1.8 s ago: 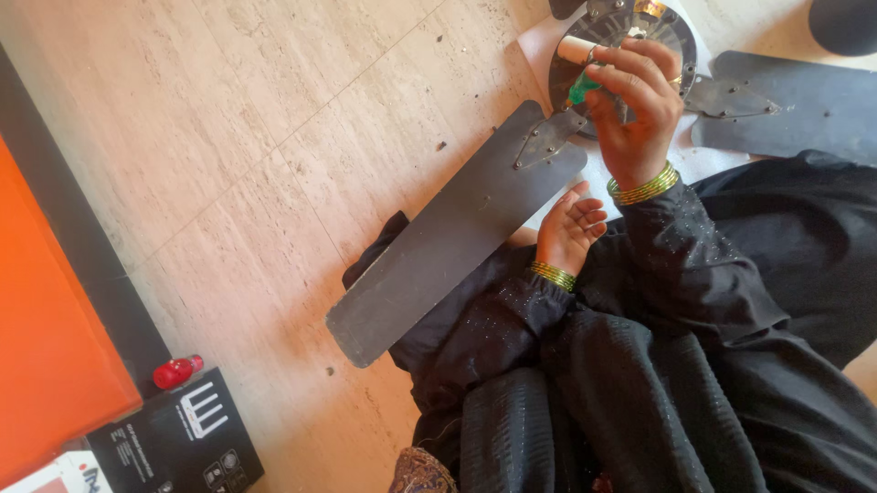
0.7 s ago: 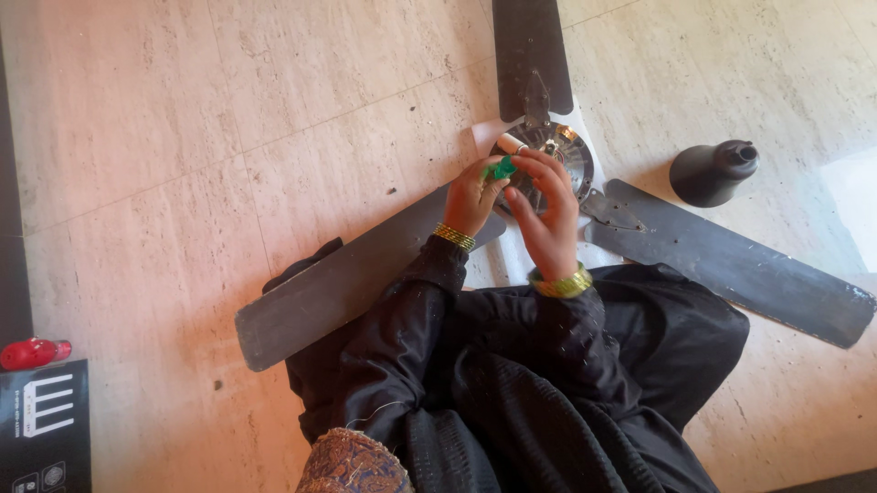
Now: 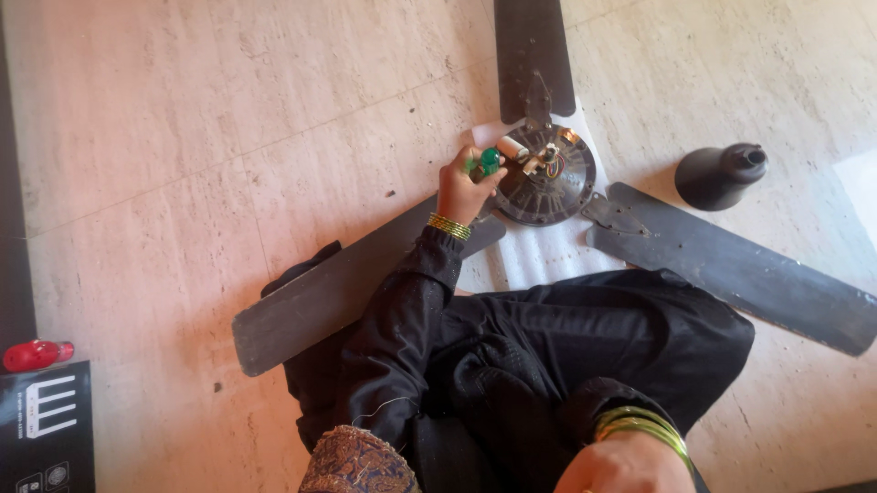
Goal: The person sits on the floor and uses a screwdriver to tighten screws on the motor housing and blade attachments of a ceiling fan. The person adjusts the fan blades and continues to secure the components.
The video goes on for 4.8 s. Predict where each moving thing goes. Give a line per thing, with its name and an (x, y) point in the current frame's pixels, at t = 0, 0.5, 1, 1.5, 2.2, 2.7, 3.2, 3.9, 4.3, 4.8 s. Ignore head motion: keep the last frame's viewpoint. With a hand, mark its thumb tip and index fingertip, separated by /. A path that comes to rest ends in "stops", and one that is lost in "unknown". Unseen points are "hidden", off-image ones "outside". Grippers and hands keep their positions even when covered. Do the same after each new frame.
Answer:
green-handled screwdriver: (489, 163) (492, 161) (495, 164) (497, 169) (508, 161) (497, 146) (501, 144) (502, 160) (508, 152) (504, 164)
left hand: (505, 169)/(492, 163) (505, 168)/(499, 159) (512, 188)/(494, 175) (513, 175)/(492, 167) (520, 171)/(503, 159) (501, 163)/(501, 145) (506, 166)/(497, 142) (515, 172)/(501, 162) (506, 172)/(506, 153) (512, 172)/(502, 166)
right hand: outside (566, 392)/(532, 373) (539, 361)/(511, 329) (519, 331)/(495, 285) (602, 303)/(567, 250) (564, 224)/(565, 209) (555, 230)/(556, 215) stops

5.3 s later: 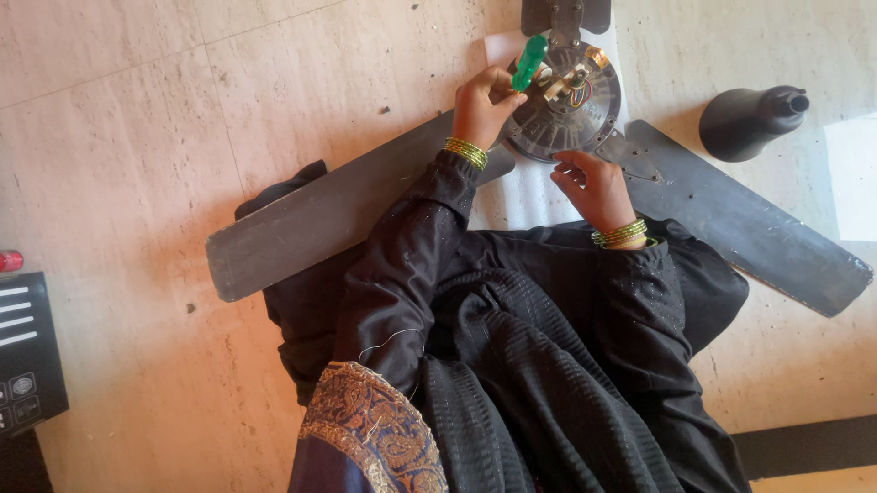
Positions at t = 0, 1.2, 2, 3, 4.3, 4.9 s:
green-handled screwdriver: (525, 73) (524, 81) (473, 75) (473, 82) (468, 84) (464, 75)
left hand: (521, 93)/(515, 85) (522, 99)/(502, 98) (498, 87)/(495, 78) (493, 90)/(494, 81) stops

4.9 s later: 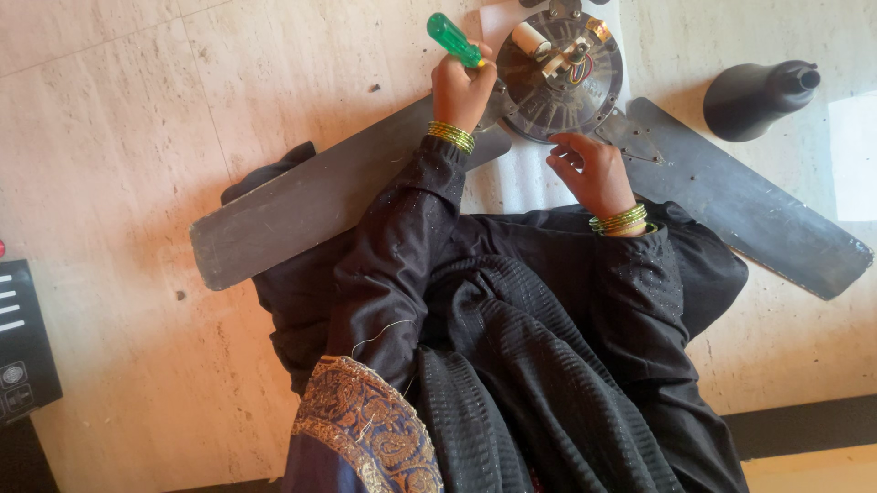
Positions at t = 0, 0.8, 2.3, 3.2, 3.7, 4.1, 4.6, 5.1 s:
green-handled screwdriver: (462, 47) (490, 30) (367, 52) (373, 59) (405, 62) (511, 178) (648, 116) (662, 137)
dark fan blade: (337, 194) (337, 194) (337, 194) (337, 194) (337, 194) (337, 194) (337, 194) (455, 199)
small screw: hidden hidden (386, 93) (386, 103) (390, 87) (395, 72) stops
left hand: (490, 63)/(488, 55) (503, 47)/(495, 36) (379, 65)/(374, 58) (388, 71)/(383, 63) (416, 82)/(412, 67) (491, 174)/(493, 170) (462, 192)/(475, 180) (437, 168)/(433, 151)
right hand: (553, 159)/(553, 140) (554, 159)/(554, 140) (552, 162)/(554, 144) (551, 166)/(552, 149) (550, 161)/(552, 139) (546, 177)/(529, 153) (601, 152)/(598, 143) (602, 146)/(601, 119)

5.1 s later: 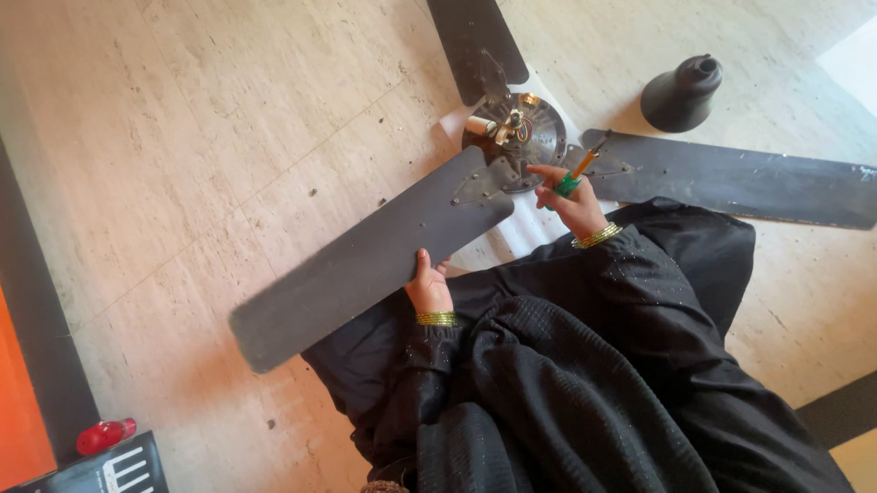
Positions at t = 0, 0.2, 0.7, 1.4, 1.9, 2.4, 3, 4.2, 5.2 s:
green-handled screwdriver: (580, 168) (561, 188) (517, 221) (705, 138) (701, 163) (673, 167) (606, 191) (589, 189) (567, 184)
dark fan blade: (377, 260) (344, 237) (422, 116) (717, 83) (730, 155) (721, 160) (665, 170) stops
left hand: (421, 253)/(417, 242) (427, 250)/(419, 240) (442, 232)/(435, 215) (425, 229)/(408, 205) (425, 224)/(418, 207) (429, 226)/(425, 210) (424, 227)/(417, 210) (345, 182)/(316, 169) (429, 204)/(423, 174)
right hand: (536, 191)/(528, 173) (530, 197)/(520, 172) (502, 252)/(509, 231) (653, 137)/(654, 147) (669, 150)/(668, 155) (641, 163)/(642, 166) (608, 181)/(592, 183) (566, 198)/(576, 185) (534, 198)/(545, 184)

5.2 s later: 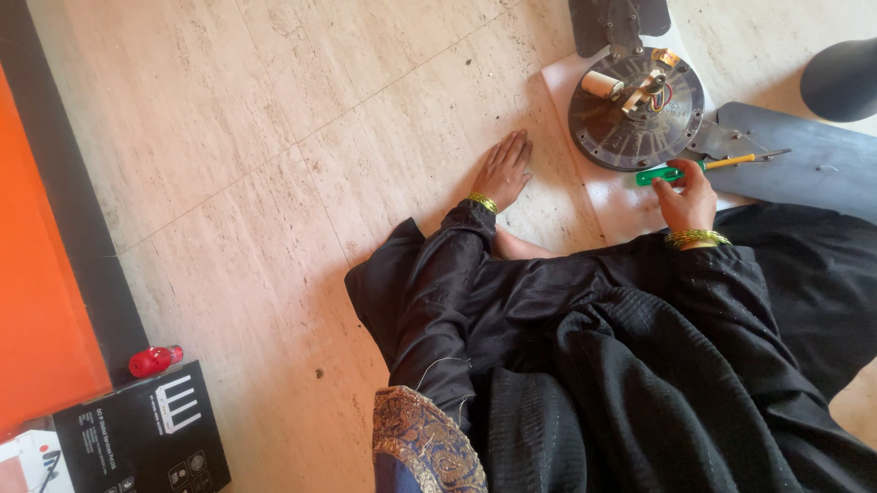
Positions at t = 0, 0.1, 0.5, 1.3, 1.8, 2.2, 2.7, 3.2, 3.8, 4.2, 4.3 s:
green-handled screwdriver: (703, 167) (705, 166) (731, 141) (691, 122) (690, 129) (707, 115) (705, 119) (698, 145) (701, 134) stops
left hand: (530, 176)/(529, 142) (526, 173)/(525, 142) (509, 165)/(514, 154) (493, 161)/(490, 148) (496, 160)/(491, 147) (497, 160)/(492, 148) (499, 163)/(495, 151) (498, 166)/(493, 154) (596, 157)/(578, 117) (627, 156)/(576, 98) (627, 155)/(575, 98)
right hand: (657, 180)/(673, 164) (657, 178)/(675, 161) (683, 158)/(704, 145) (673, 163)/(686, 150) (679, 159)/(693, 148) (681, 163)/(693, 149) (679, 165)/(691, 152) (687, 171)/(708, 139) (699, 161)/(713, 134) (706, 156)/(716, 131) (708, 155)/(718, 131)

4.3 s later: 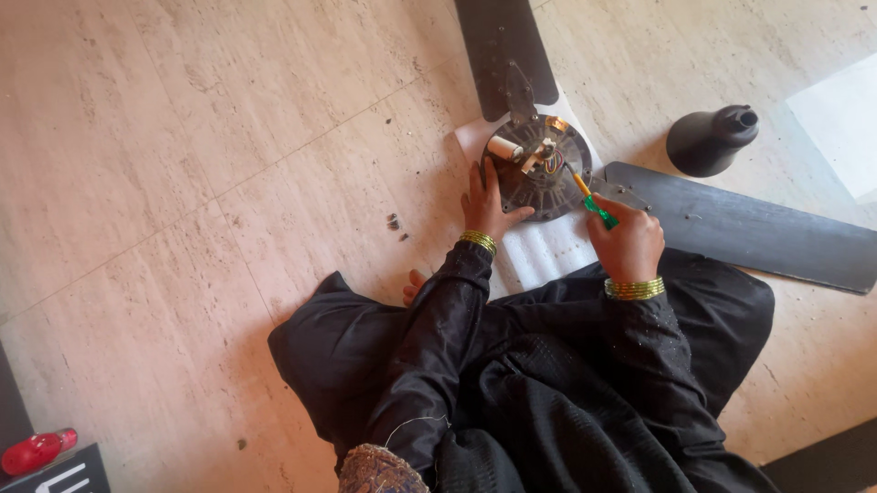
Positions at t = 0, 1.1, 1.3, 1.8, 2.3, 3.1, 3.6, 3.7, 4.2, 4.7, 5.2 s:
green-handled screwdriver: (589, 201) (576, 170) (592, 165) (600, 159) (587, 170) (567, 189) (555, 188) (550, 189) (544, 189) (546, 184) (542, 181)
ceiling fan motor with blade: (536, 167) (541, 159) (546, 166) (538, 159) (543, 156) (542, 169) (550, 153) (549, 140) (558, 132) (562, 136) (555, 131)
left hand: (532, 210)/(482, 159) (556, 220)/(500, 181) (576, 239)/(522, 197) (532, 227)/(524, 203) (336, 182)/(337, 175) (335, 247)/(330, 234) (353, 241)/(369, 230) (356, 234)/(373, 230) (348, 213)/(366, 215) (356, 227)/(374, 221) (355, 232)/(376, 227)
right hand: (594, 215)/(599, 194) (574, 185)/(584, 162) (588, 183)/(600, 161) (595, 181)/(609, 160) (582, 193)/(598, 170) (567, 208)/(577, 185) (554, 211)/(560, 186) (553, 212)/(558, 188) (547, 209)/(559, 193) (552, 202)/(564, 187) (551, 196)/(562, 185)

